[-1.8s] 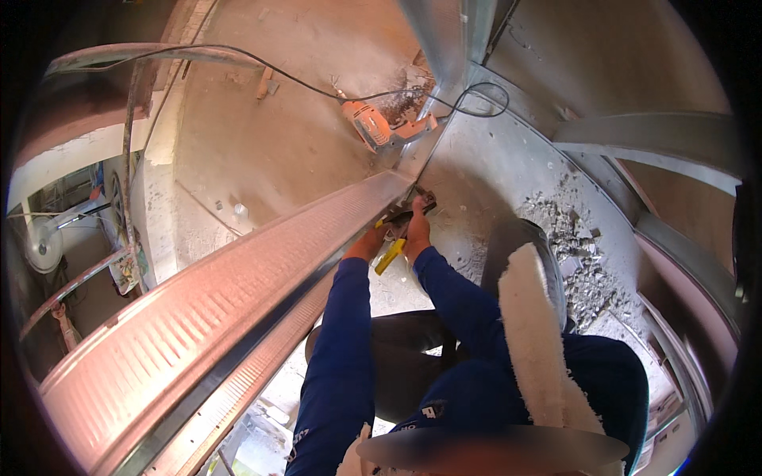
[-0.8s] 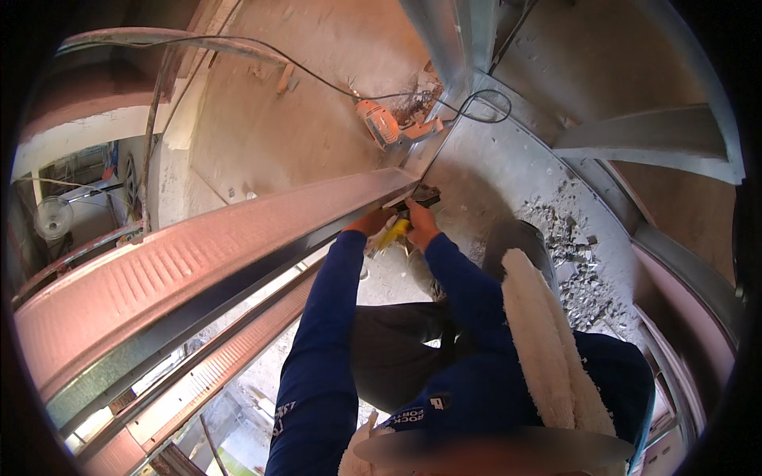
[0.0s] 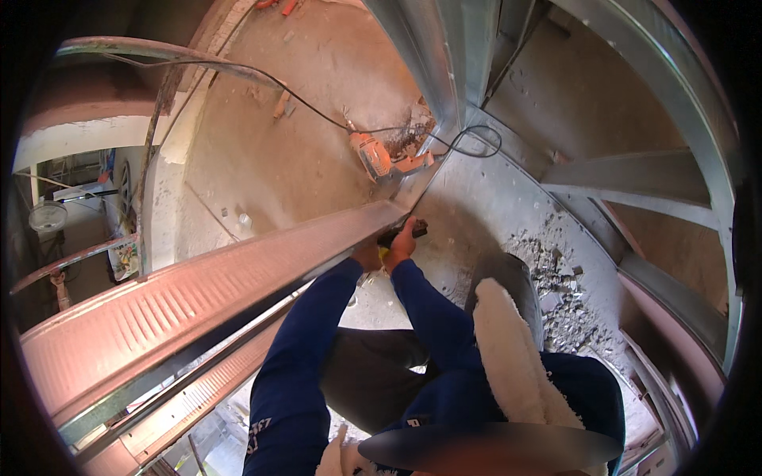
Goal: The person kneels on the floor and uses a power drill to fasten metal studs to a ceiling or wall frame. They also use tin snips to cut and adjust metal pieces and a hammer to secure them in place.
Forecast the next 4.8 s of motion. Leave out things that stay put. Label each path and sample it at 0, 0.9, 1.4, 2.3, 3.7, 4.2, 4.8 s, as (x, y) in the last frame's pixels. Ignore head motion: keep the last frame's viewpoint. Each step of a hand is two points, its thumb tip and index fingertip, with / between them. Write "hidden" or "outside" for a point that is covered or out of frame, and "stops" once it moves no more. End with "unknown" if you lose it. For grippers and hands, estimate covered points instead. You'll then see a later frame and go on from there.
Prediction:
yellow-handled hand riveter: (398, 237) (471, 225) (472, 191) (376, 268) (352, 232) (330, 253) (466, 244)
left hand: (383, 254)/(378, 219) (468, 262)/(450, 253) (461, 361)/(442, 323) (309, 317)/(287, 303) (314, 323)/(292, 310) stops
right hand: (417, 213)/(397, 221) (488, 252)/(495, 253) (499, 215)/(497, 197) (407, 274)/(412, 262) (362, 256)/(370, 256) (359, 270)/(371, 266) (458, 225)/(466, 207)

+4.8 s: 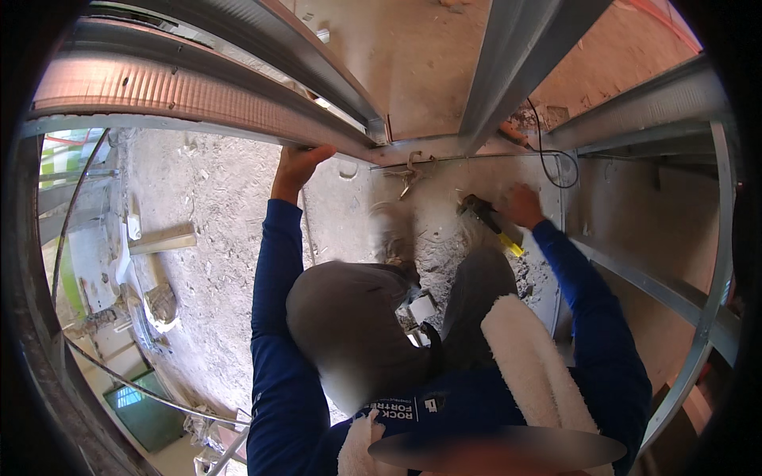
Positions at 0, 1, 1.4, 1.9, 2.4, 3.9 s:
metal locking C-clamp: (408, 175) (417, 162) (397, 172) (403, 183) (400, 179) (386, 168)
left hand: (332, 150)/(325, 129) (365, 157)/(361, 144) (364, 155)/(355, 130) (361, 158)/(356, 145) (363, 159)/(357, 145) (360, 163)/(356, 152)
right hand: (494, 201)/(508, 196) (427, 162)/(429, 171) (414, 170)/(410, 185) (406, 186)/(406, 199) (401, 181)/(414, 194) (400, 185)/(412, 182)

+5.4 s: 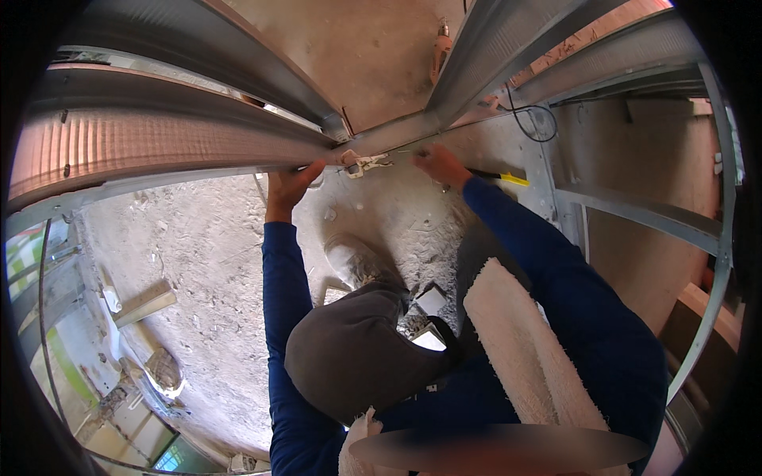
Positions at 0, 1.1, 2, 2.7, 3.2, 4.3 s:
orange corded power drill: (441, 55) (441, 55) (441, 55) (441, 55) (441, 55) (378, 236)
left hand: (323, 161)/(314, 148) (326, 183)/(296, 174) (258, 170)/(268, 145) (297, 261)/(288, 257) (316, 332)/(304, 329) (193, 80)/(193, 69)
right hand: (413, 160)/(419, 159) (385, 153)/(399, 152) (376, 155)/(382, 150) (483, 111)/(492, 98) (465, 91)/(466, 69) (411, 271)/(405, 249)

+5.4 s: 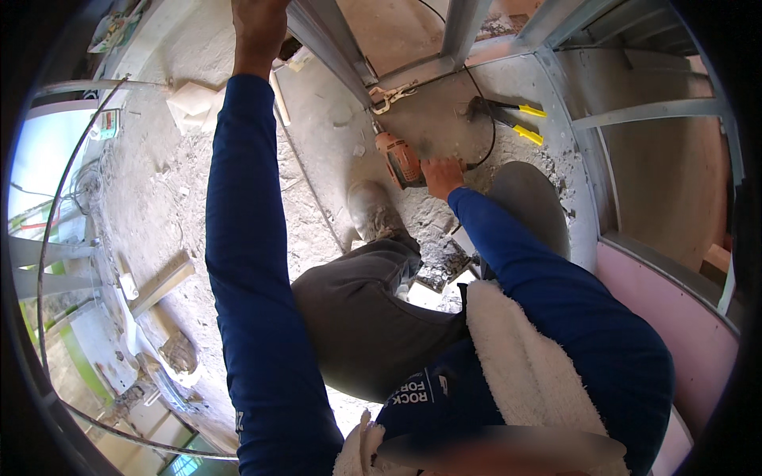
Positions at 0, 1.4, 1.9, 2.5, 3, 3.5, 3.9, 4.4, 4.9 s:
orange corded power drill: (401, 159) (395, 160) (395, 159) (394, 160) (392, 160) (392, 162) (396, 161) (387, 154) (393, 151)
right hand: (431, 174)/(429, 166) (425, 180)/(422, 170) (426, 180)/(421, 169) (423, 182)/(419, 171) (421, 184)/(418, 173) (414, 180)/(414, 177) (416, 182)/(416, 177) (414, 178)/(413, 168) (423, 170)/(419, 161)

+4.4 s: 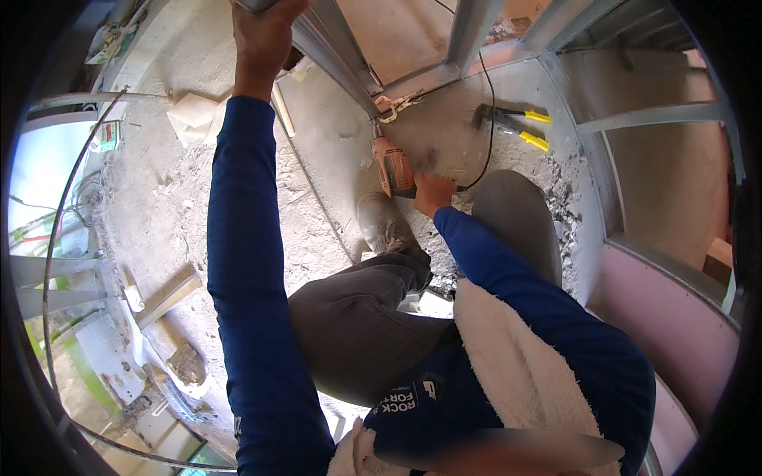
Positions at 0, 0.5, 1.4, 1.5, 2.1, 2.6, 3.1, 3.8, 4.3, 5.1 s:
orange corded power drill: (394, 168) (400, 165) (400, 162) (402, 163) (400, 163) (422, 167) (473, 135) (566, 86) outside (417, 13)
left hand: outside outside (316, 4)/outside outside outside (331, 16)/outside (376, 282)/(310, 234) (385, 337)/(339, 326) (375, 289)/(335, 272) (385, 264)/(334, 245)
right hand: (422, 191)/(421, 181) (430, 183)/(427, 173) (433, 182)/(428, 174) (435, 182)/(429, 173) (432, 183)/(426, 167) (451, 187)/(444, 168) (519, 167)/(500, 151) (572, 109)/(572, 106) outside/(481, 0) (442, 20)/(446, 31)

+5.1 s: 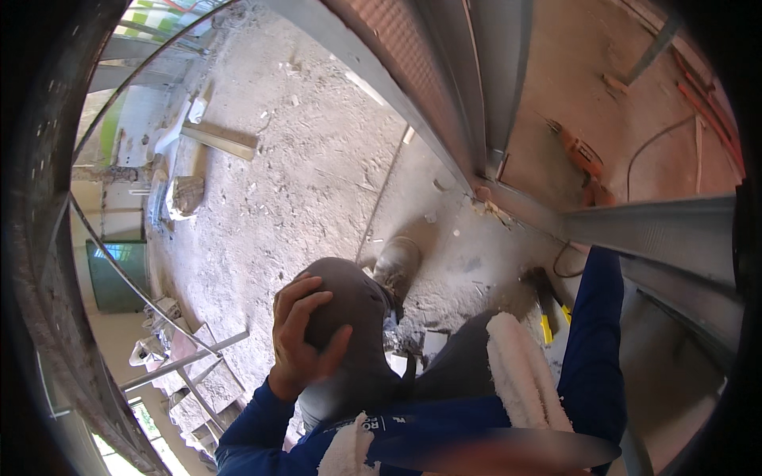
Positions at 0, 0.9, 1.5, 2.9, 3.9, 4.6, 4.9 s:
yellow-handled hand riveter: (548, 300) (553, 294) (495, 295) (234, 436) (179, 471) (185, 465) (179, 463)
clear plastic bag of rivets: hidden hidden hidden (61, 329) (91, 309) (82, 320) (50, 342)
left hand: (343, 328)/(327, 295) (292, 255)/(297, 245) (473, 122)/(479, 104) (281, 439)/(268, 401) outside outside/(232, 468) outside/(229, 469)
right hand: (594, 178)/(589, 187) (549, 307)/(557, 302) (496, 320)/(511, 317) (413, 472)/(413, 458) (81, 296)/(82, 290) (79, 313)/(81, 304) (44, 338)/(46, 326)

